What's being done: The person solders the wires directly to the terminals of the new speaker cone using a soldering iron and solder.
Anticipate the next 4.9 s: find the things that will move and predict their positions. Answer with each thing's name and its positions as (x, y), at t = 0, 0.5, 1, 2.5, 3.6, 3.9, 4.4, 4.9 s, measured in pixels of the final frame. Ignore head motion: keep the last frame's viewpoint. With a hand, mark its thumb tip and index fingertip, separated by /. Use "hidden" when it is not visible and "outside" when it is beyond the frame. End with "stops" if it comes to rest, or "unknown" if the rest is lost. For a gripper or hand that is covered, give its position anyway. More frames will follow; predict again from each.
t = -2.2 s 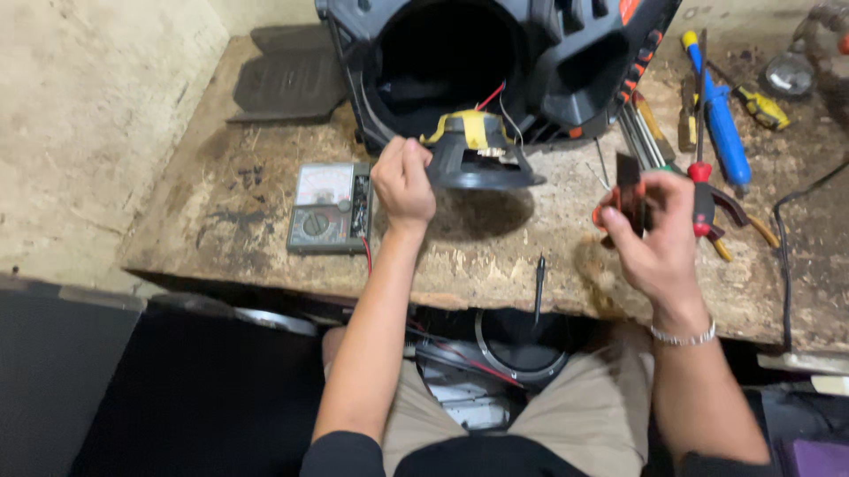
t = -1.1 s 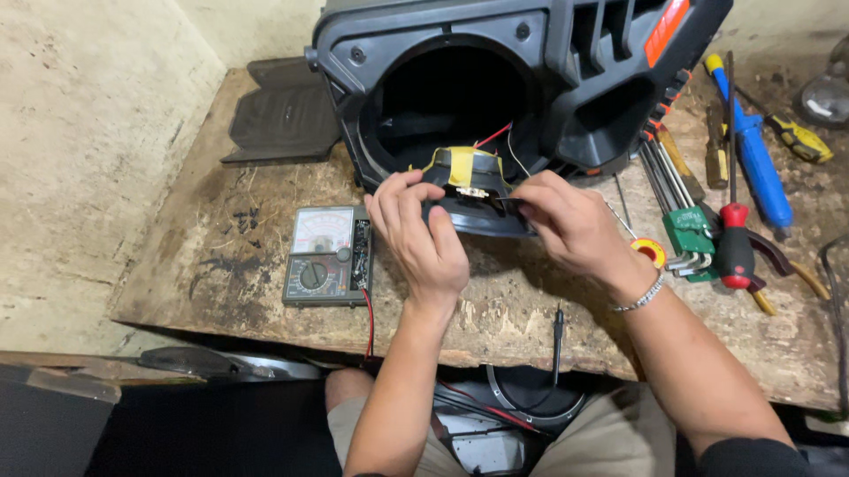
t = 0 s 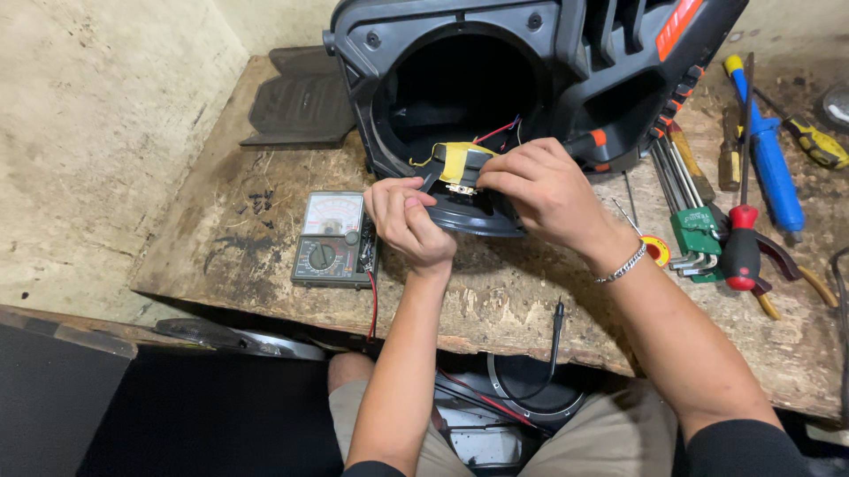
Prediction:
orange and black utility knife: (578, 146) (579, 171) (581, 156) (592, 149) (584, 139) (585, 140) (579, 143) (575, 145)
left hand: (411, 198)/(429, 215) (410, 196)/(429, 214) (411, 196)/(429, 216) (436, 200)/(449, 218) (443, 198)/(453, 215) (444, 197)/(453, 215) (434, 198)/(446, 217) (429, 199)/(442, 218)

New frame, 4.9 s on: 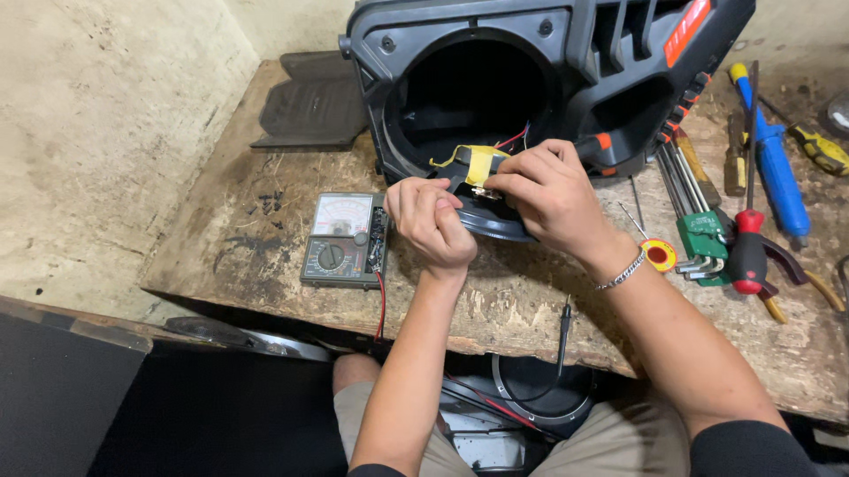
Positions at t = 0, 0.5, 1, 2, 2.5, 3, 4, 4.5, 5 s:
orange and black utility knife: (586, 147) (587, 155) (590, 153) (594, 155) (600, 169) (603, 159) (600, 165) (598, 160) (600, 170)

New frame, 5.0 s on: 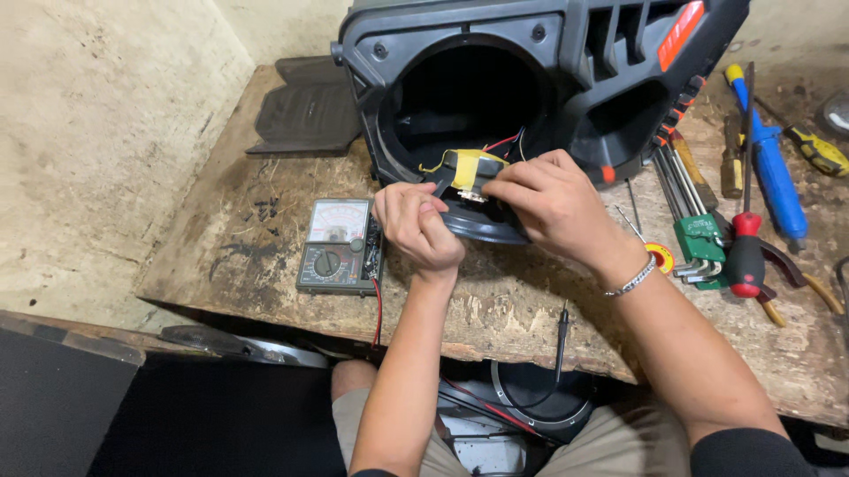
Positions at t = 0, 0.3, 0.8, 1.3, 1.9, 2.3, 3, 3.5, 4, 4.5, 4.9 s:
black speaker cone with yellow tape: (464, 197) (464, 198) (464, 194) (464, 195) (472, 248) stops
orange and black utility knife: (596, 175) (593, 167) (595, 158) (598, 157) (703, 196) (644, 207) stops
yellow-handled cutting pliers: (784, 272) (784, 272) (784, 272) (784, 272) (784, 272) (784, 272) (784, 272) (783, 283) (781, 294) outside (530, 162)
thin red, blue and white speaker wires: (509, 139) (509, 139) (509, 139) (509, 139) (509, 139) (509, 139) (507, 134) (512, 128) (517, 134) (524, 129) (512, 133)
left hand: (427, 203)/(439, 222) (426, 204)/(439, 223) (426, 201)/(441, 220) (423, 203)/(437, 220) (504, 325)/(468, 302) (508, 236)/(498, 229) (507, 141)/(508, 129) (503, 118)/(503, 115) (504, 130)/(502, 121) stops
right hand: (505, 192)/(489, 192) (504, 193)/(490, 193) (515, 194)/(499, 196) (524, 194)/(503, 194) (760, 126)/(772, 116) (722, 133)/(773, 109) (697, 181)/(688, 174) (830, 166)/(819, 155) (783, 295)/(797, 292) outside (550, 160)/(550, 182)

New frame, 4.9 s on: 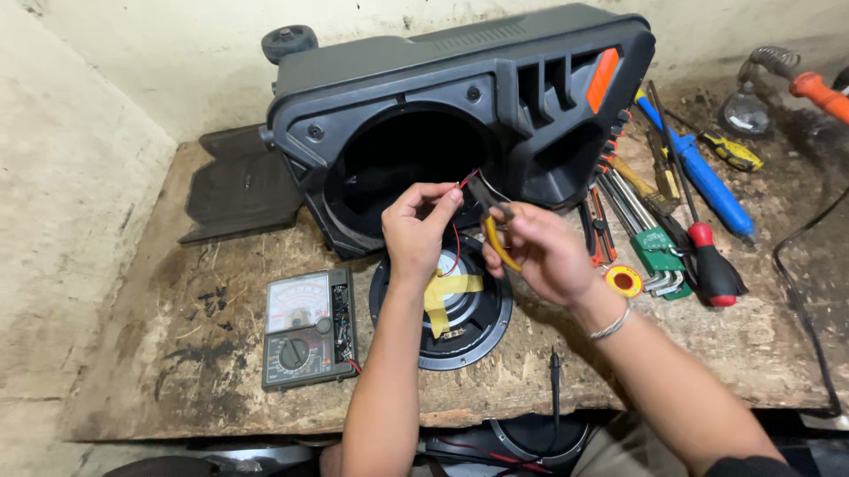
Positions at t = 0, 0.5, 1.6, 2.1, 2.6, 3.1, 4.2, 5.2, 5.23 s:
yellow-handled cutting pliers: (492, 219) (491, 216) (490, 211) (646, 159) (508, 207) (500, 209) (494, 211) (518, 197) (517, 200)
thin red, blue and white speaker wires: (464, 184) (467, 185) (471, 188) (476, 186) (476, 186) (474, 187) (472, 189) (484, 187) (484, 188)
left hand: (460, 192)/(458, 185) (462, 198)/(462, 192) (469, 200)/(471, 197) (472, 198)/(476, 192) (475, 197)/(476, 188) (471, 196)/(472, 185) (467, 195)/(471, 187) (486, 195)/(489, 193) (485, 195)/(488, 193)
right hand: (515, 220)/(519, 241) (492, 233)/(484, 227) (491, 231)/(493, 230) (636, 175)/(619, 166) (507, 229)/(503, 217) (500, 227)/(499, 220) (493, 229)/(499, 230) (519, 210)/(531, 219) (518, 209)/(530, 219)

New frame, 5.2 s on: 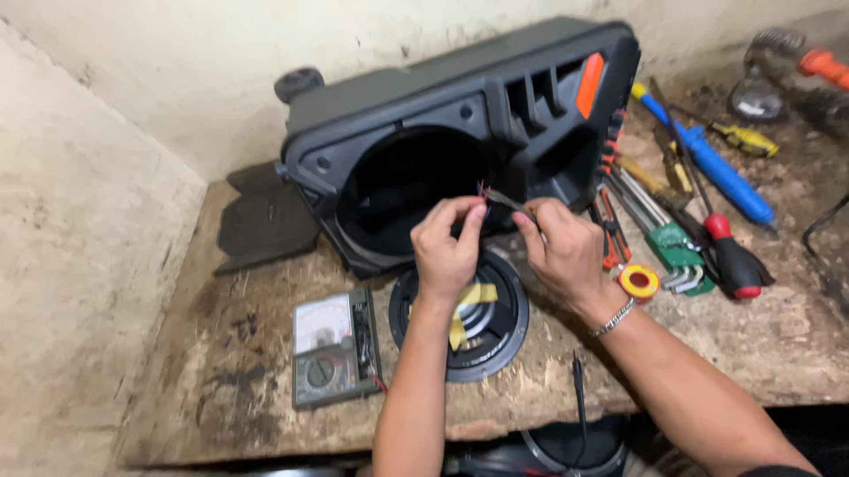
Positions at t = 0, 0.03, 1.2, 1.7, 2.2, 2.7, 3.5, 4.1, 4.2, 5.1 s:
yellow-handled cutting pliers: (511, 204) (511, 207) (523, 210) (531, 199) (588, 176) (567, 180) (532, 208) (527, 209) (527, 213) (535, 212)
left hand: (481, 205)/(483, 203) (480, 205)/(483, 203) (462, 210)/(464, 203) (495, 223)/(500, 206) (463, 214)/(467, 188) (462, 213)/(463, 187) (499, 228)/(503, 213) (495, 224)/(499, 222) (490, 219)/(493, 220) (504, 225)/(501, 223)
right hand: (516, 216)/(530, 224) (515, 216)/(529, 224) (510, 209)/(513, 204) (505, 219)/(502, 212) (557, 183)/(557, 175) (542, 195)/(547, 187) (508, 222)/(511, 212) (503, 229)/(508, 218) (502, 229)/(511, 219) (512, 218)/(511, 213)

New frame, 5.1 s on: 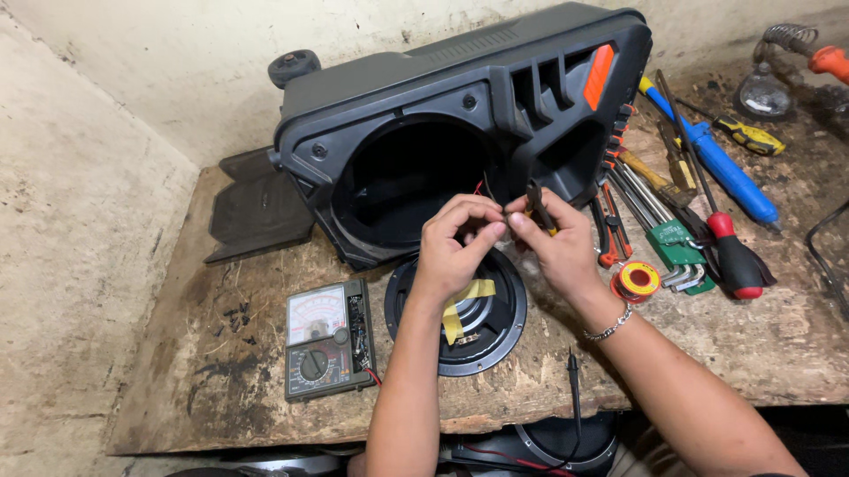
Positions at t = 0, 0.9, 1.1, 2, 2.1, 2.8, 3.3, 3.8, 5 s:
yellow-handled cutting pliers: (537, 208) (502, 223) (502, 223) (498, 214) (499, 213) (510, 204) (499, 214) (499, 214) (504, 209)
left hand: (505, 222)/(502, 219) (481, 205)/(478, 203) (478, 206)/(475, 203) (477, 205)/(477, 202) (478, 206)/(477, 202) (474, 202)/(472, 197) (478, 204)/(477, 198) (477, 203)/(477, 198) (481, 207)/(482, 203)
right hand: (513, 214)/(513, 209) (495, 228)/(496, 236) (494, 228)/(500, 238) (503, 229)/(513, 244) (504, 229)/(516, 245) (516, 221)/(519, 229) (498, 228)/(506, 234) (500, 229)/(510, 238) (505, 222)/(524, 235)

